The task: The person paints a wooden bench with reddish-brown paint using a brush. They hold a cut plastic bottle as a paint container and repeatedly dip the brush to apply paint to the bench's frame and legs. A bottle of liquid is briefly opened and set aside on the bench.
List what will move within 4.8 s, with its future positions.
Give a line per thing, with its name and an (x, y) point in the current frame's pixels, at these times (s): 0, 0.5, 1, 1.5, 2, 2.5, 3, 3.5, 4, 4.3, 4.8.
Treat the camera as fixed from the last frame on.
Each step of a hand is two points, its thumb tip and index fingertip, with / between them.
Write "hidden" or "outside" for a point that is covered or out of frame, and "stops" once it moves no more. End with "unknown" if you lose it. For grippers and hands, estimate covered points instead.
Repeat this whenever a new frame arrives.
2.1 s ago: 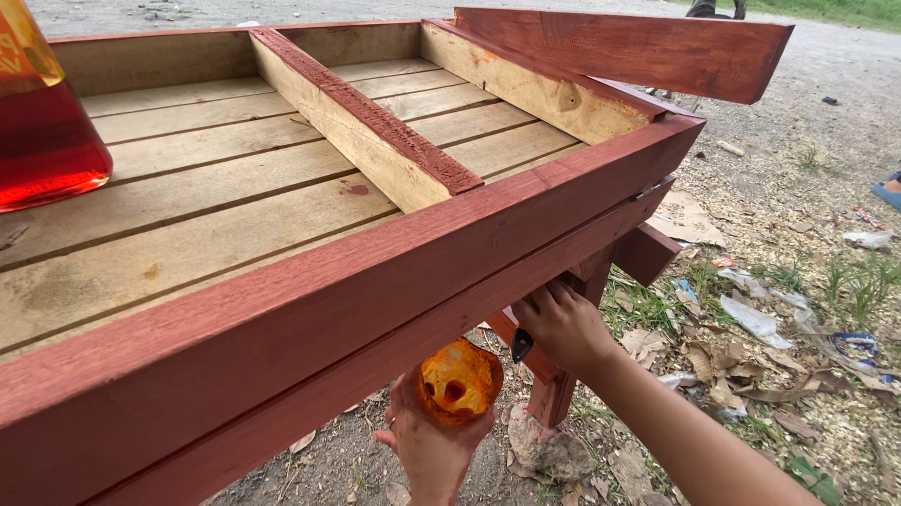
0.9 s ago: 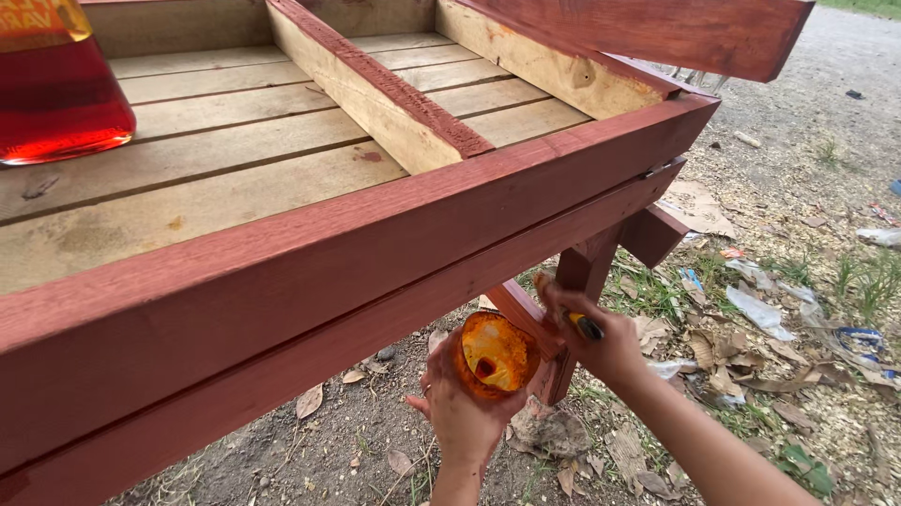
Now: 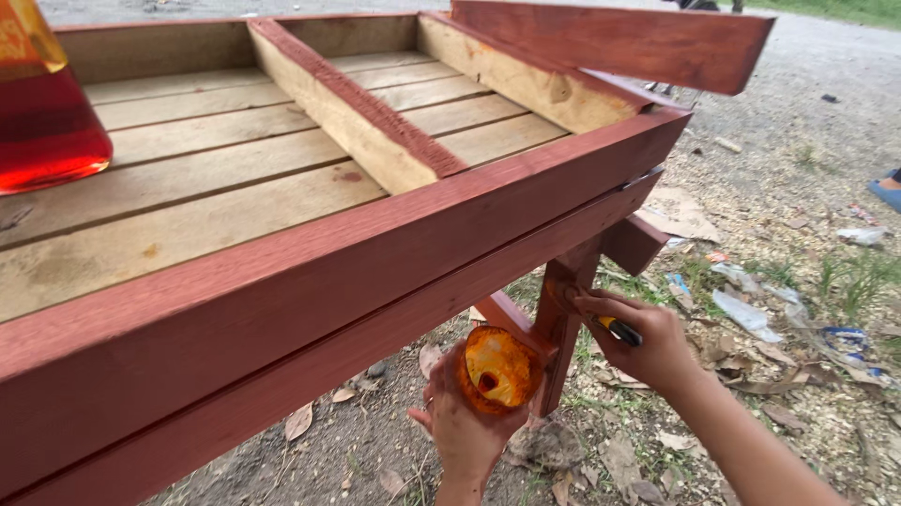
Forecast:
cut plastic bottle paint cup: (497, 371) (493, 370) (465, 362) (466, 360) (472, 368) (492, 354) (496, 358) (507, 351) (506, 352) (496, 363) (492, 388)
paintbrush with yellow and black handle: (597, 313) (644, 313) (595, 322) (593, 317) (628, 292) (636, 285) (629, 284) (621, 294) (641, 284) (599, 359) (609, 336)
left hand: (530, 396)/(456, 335) (524, 402)/(467, 336) (498, 397)/(450, 330) (500, 396)/(450, 326) (503, 397)/(465, 334) (519, 388)/(470, 323) (525, 387)/(475, 327) (537, 386)/(479, 322) (534, 383)/(480, 318) (524, 398)/(466, 335) (517, 424)/(457, 363)
right hand: (591, 328)/(584, 312) (625, 311)/(636, 293) (585, 310)/(601, 306) (581, 306)/(591, 305) (625, 279)/(632, 280) (623, 278)/(633, 273) (625, 279)/(630, 266) (600, 290)/(603, 275) (622, 278)/(630, 265) (593, 350)/(601, 351) (607, 334)/(617, 336)

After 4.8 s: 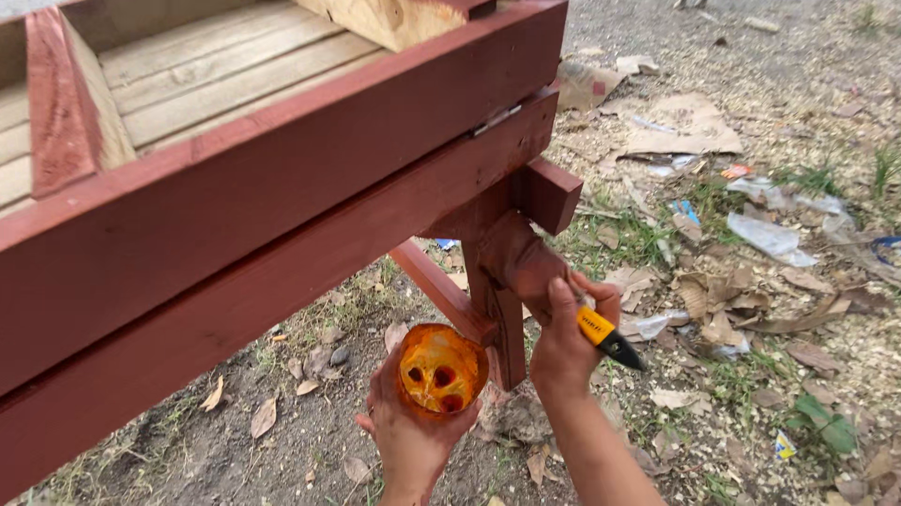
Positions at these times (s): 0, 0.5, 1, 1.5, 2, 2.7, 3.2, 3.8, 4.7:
cut plastic bottle paint cup: (441, 371) (442, 376) (447, 378) (404, 392) (389, 406) (412, 410) (429, 410) (424, 400) (416, 386)
paintbrush with yellow and black handle: (567, 298) (564, 411) (571, 391) (496, 426) (481, 392) (515, 398) (538, 399) (515, 406) (469, 430)
left hand: (473, 406)/(399, 350) (477, 411)/(405, 354) (485, 414)/(411, 355) (442, 418)/(366, 376) (429, 436)/(349, 391) (445, 446)/(372, 385) (467, 434)/(407, 374) (441, 410)/(416, 373) (431, 397)/(425, 379)
right hand: (564, 297)/(578, 297) (560, 386)/(572, 389) (565, 377)/(575, 380) (495, 434)/(488, 413) (492, 414)/(476, 394) (514, 414)/(502, 387) (511, 408)/(504, 374) (489, 413)/(488, 382) (448, 441)/(448, 392)

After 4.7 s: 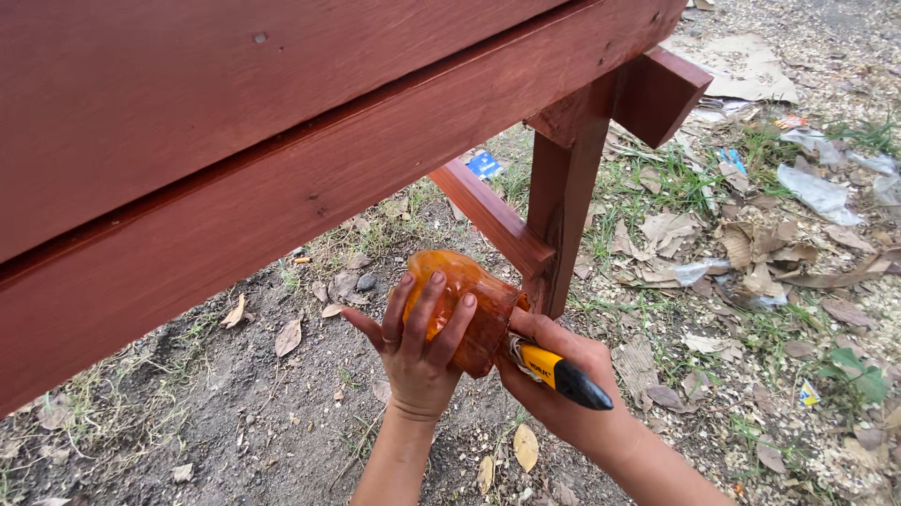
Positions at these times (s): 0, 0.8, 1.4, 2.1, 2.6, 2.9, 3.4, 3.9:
cut plastic bottle paint cup: (462, 311) (455, 318) (452, 356) (440, 347) (450, 346) (461, 345) (449, 343) (460, 342)
left hand: (475, 323)/(474, 303) (466, 333)/(461, 312) (472, 379)/(412, 328) (466, 375)/(399, 323) (477, 370)/(408, 317) (491, 374)/(422, 317) (477, 372)/(406, 316) (488, 367)/(419, 311)
right hand: (499, 364)/(504, 316) (495, 370)/(504, 327) (545, 356)/(519, 337) (541, 355)/(518, 333) (536, 367)/(512, 344) (528, 357)/(514, 336) (531, 350)/(507, 327) (551, 364)/(520, 344)

